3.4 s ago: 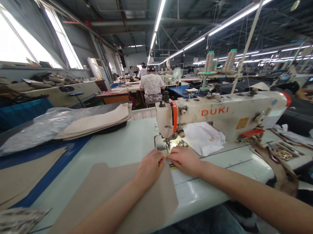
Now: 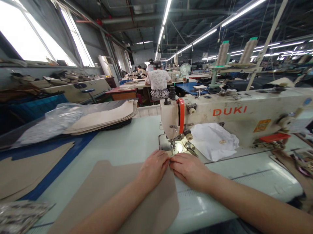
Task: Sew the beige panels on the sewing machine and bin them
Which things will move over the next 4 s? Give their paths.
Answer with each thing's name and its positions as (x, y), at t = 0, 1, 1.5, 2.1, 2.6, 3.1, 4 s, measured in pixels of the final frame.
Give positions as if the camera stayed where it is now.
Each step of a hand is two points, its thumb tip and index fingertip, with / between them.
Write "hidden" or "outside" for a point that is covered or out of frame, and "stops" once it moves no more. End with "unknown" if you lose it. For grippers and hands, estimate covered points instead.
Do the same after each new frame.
beige fabric panel: (122, 195) (133, 179) (134, 172) (134, 179) (133, 176) (134, 172) (119, 203)
left hand: (168, 160)/(170, 164) (173, 152)/(176, 153) (173, 149)/(175, 150) (172, 150)/(176, 151) (172, 151)/(175, 151) (171, 149)/(174, 149) (164, 165)/(169, 163)
right hand: (171, 169)/(171, 170) (177, 160)/(177, 160) (177, 157)/(176, 157) (177, 160)/(176, 160) (177, 163)/(176, 162) (176, 160)/(175, 161) (171, 175)/(169, 177)

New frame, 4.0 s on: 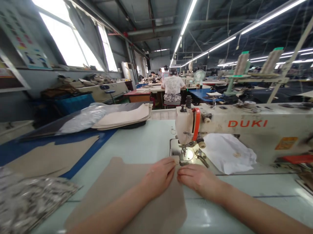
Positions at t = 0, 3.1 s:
beige fabric panel: (54, 157) (45, 163)
left hand: (174, 168)/(179, 167) (83, 143)/(74, 151)
right hand: (181, 180)/(178, 181) (187, 170)/(182, 171)

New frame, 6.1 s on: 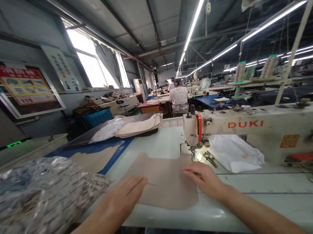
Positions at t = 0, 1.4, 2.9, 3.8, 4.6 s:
beige fabric panel: (159, 181) (164, 164) (159, 171) (153, 179) (153, 179)
small beige fabric tab: (150, 184) hidden hidden (183, 160) (184, 161)
small gold metal ring: hidden hidden (226, 151) (188, 159) hidden
left hand: (136, 190)/(148, 184) (183, 162)/(182, 164) (184, 160)/(184, 163) (181, 161)/(183, 164) (186, 161)/(184, 160)
right hand: (187, 172)/(183, 173) (227, 150)/(221, 150) (227, 152)/(223, 152) (187, 161)/(188, 160) unknown

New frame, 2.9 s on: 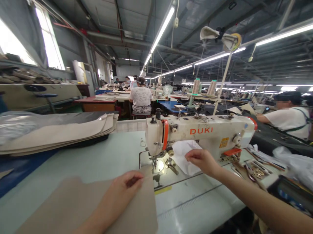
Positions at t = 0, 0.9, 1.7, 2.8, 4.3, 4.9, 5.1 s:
beige fabric panel: (100, 208) (85, 229) stops
small gold metal ring: (186, 158) (148, 177) hidden (145, 183) (146, 180) stops
left hand: (143, 180)/(144, 183) (139, 181)/(141, 185) (146, 180)/(143, 179) (145, 186)/(143, 186) (143, 182)/(142, 181) stops
right hand: (187, 159)/(184, 159) (147, 180)/(148, 178) unknown

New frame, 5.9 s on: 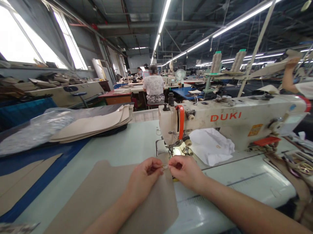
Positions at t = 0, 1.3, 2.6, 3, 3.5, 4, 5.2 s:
beige fabric panel: (115, 199) (118, 204) (123, 192) (127, 188) (128, 188) (127, 191) (124, 197)
small beige fabric tab: (165, 167) (168, 160) hidden hidden hidden hidden hidden
left hand: (163, 169)/(162, 166) (165, 163)/(168, 169) (167, 165)/(167, 170) (169, 163)/(169, 168) (169, 162)/(169, 168) (169, 163)/(169, 168) (169, 163)/(171, 167)
right hand: (172, 169)/(170, 171) (168, 161)/(170, 165) (170, 184)/(170, 184) (170, 185)/(171, 186) (171, 185)/(172, 186) (171, 185)/(171, 185) (172, 173)/(172, 173)

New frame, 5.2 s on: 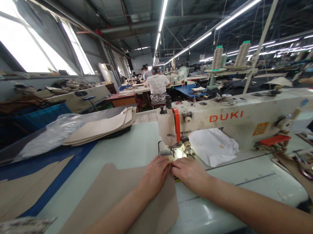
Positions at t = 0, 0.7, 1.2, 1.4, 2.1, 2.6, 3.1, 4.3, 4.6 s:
beige fabric panel: (125, 198) (134, 186) (133, 188) (132, 190) (131, 192) (135, 180) (135, 181) (118, 222) (65, 147)
left hand: (170, 164)/(172, 167) (172, 156)/(175, 158) (173, 156)/(175, 159) (173, 156)/(175, 159) (171, 159)/(174, 157) (170, 158)/(174, 157) (170, 157)/(175, 157) outside/(149, 215) (44, 155)/(55, 153)
right hand: (174, 173)/(174, 173) (177, 164)/(175, 164) (177, 164)/(176, 164) (176, 164)/(176, 164) (177, 169)/(176, 170) (177, 167)/(175, 168) (176, 167)/(176, 168) (171, 185)/(168, 186) (173, 180)/(167, 178)

